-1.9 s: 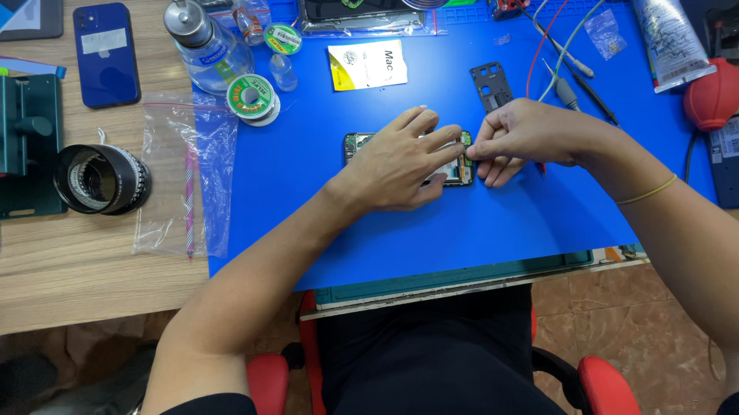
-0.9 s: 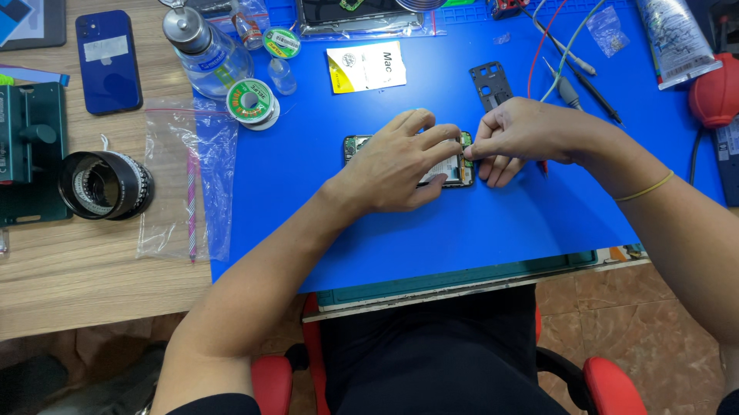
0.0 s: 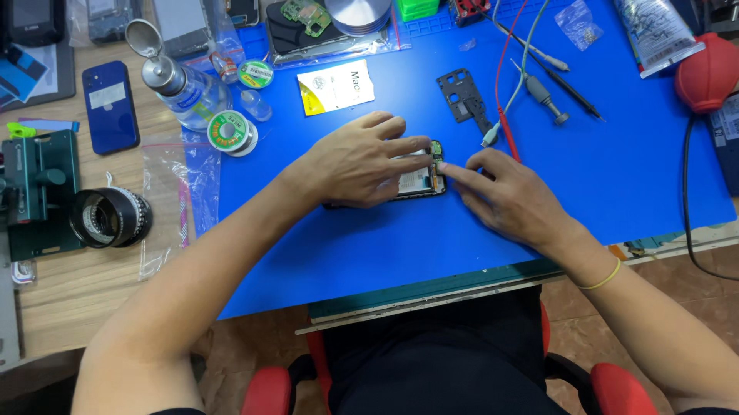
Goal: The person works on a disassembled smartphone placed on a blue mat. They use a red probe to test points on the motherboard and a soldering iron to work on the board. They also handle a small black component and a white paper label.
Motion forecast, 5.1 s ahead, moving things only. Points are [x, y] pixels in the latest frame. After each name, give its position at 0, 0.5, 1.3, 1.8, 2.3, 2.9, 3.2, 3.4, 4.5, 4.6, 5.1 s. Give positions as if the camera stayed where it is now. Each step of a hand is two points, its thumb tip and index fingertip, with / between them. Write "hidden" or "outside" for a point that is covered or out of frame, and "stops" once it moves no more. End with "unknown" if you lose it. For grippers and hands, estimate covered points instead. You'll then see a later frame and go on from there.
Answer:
red test probe: [509, 137] [509, 137] [509, 137] [509, 137] [509, 137] [514, 125] [478, 123] [475, 132] [471, 139] stops
right hand: [459, 184]/[441, 167] [465, 190]/[442, 172] [464, 191]/[440, 171] [464, 191]/[440, 171] [464, 191]/[440, 172] [522, 144]/[525, 152] [464, 140]/[468, 116] [450, 146]/[455, 134] [446, 152]/[454, 140] stops

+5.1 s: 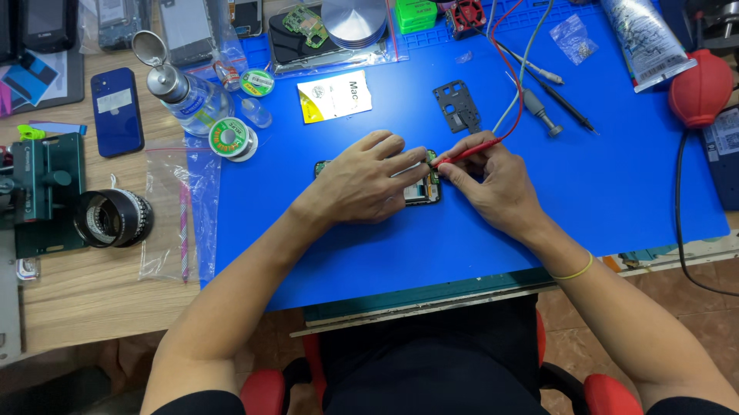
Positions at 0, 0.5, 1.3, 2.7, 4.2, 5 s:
red test probe: [468, 152] [471, 149] [456, 153] [467, 151] [484, 178] [475, 181]
bunch of gray, red and black cables: [517, 48] [517, 48] [517, 48] [517, 48] outside outside
left hand: [397, 187]/[431, 169] [398, 189]/[429, 169] [396, 186]/[410, 171] outside outside outside
right hand: [441, 164]/[450, 154] [445, 162]/[454, 152] [456, 163]/[465, 155] [469, 176]/[468, 171] outside outside

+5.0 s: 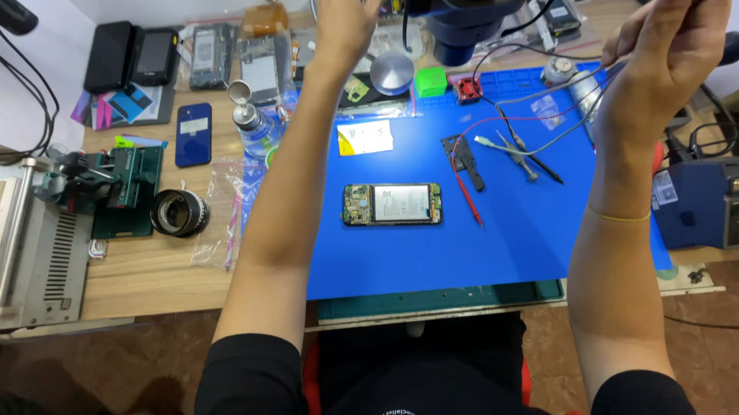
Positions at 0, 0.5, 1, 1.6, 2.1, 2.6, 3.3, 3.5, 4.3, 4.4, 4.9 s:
red test probe: [468, 198] [469, 201] [478, 195] [477, 200] [476, 210] [441, 188] stops
stereo microscope: [462, 17] [481, 9] outside outside [499, 1] hidden hidden hidden hidden hidden hidden
bunch of gray, red and black cables: [595, 71] [611, 74] [640, 65] [671, 55] [643, 66] [485, 127] stops
right hand: outside outside/[666, 3] outside outside [622, 47]/[617, 25] [535, 164]/[564, 136] [481, 212]/[484, 215] [446, 220]/[440, 211] [427, 205]/[429, 200] [424, 206]/[427, 200] [437, 200]/[436, 197]

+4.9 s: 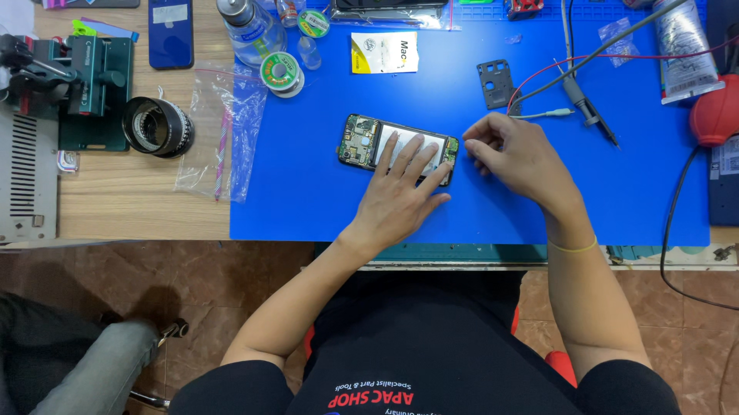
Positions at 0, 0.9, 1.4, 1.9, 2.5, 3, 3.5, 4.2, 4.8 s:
red test probe: [510, 110] [488, 134] [487, 138] [487, 138] [488, 136] [487, 137] [488, 138] stops
left hand: [450, 194]/[449, 166] [450, 194]/[445, 166] [450, 193]/[446, 165] [450, 194]/[446, 164] [450, 194]/[446, 165] [444, 175]/[444, 158] [436, 177]/[446, 156] stops
right hand: [468, 147]/[467, 143] [471, 145]/[473, 139] [470, 149]/[485, 133] [471, 146]/[487, 133] [469, 148]/[484, 133] [469, 148]/[485, 133] [470, 148]/[486, 134] stops

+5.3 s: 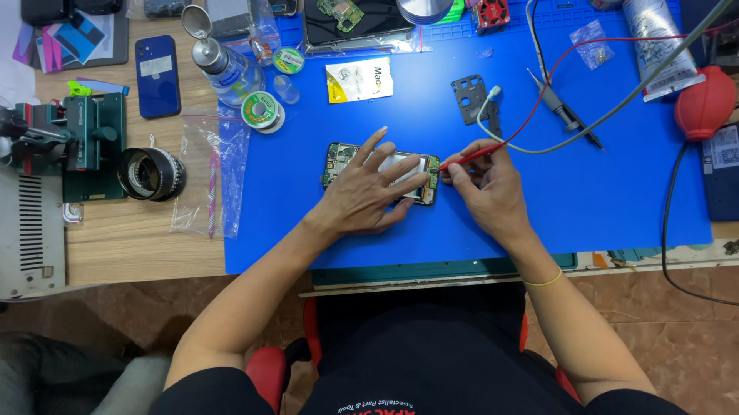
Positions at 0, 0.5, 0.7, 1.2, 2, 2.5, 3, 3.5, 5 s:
red test probe: [472, 156] [486, 120] stops
gray precision screwdriver: [555, 105] [555, 105] [555, 105] [535, 129] [557, 180] [477, 160] [472, 164] [471, 166] [471, 177]
right hand: [454, 164]/[464, 150] [558, 117]/[562, 105] [560, 121]/[572, 115] [548, 139]/[564, 131] [516, 177]/[510, 181] [442, 164]/[442, 158] [439, 169]/[440, 164] [440, 171]/[440, 165] [441, 178]/[443, 170]

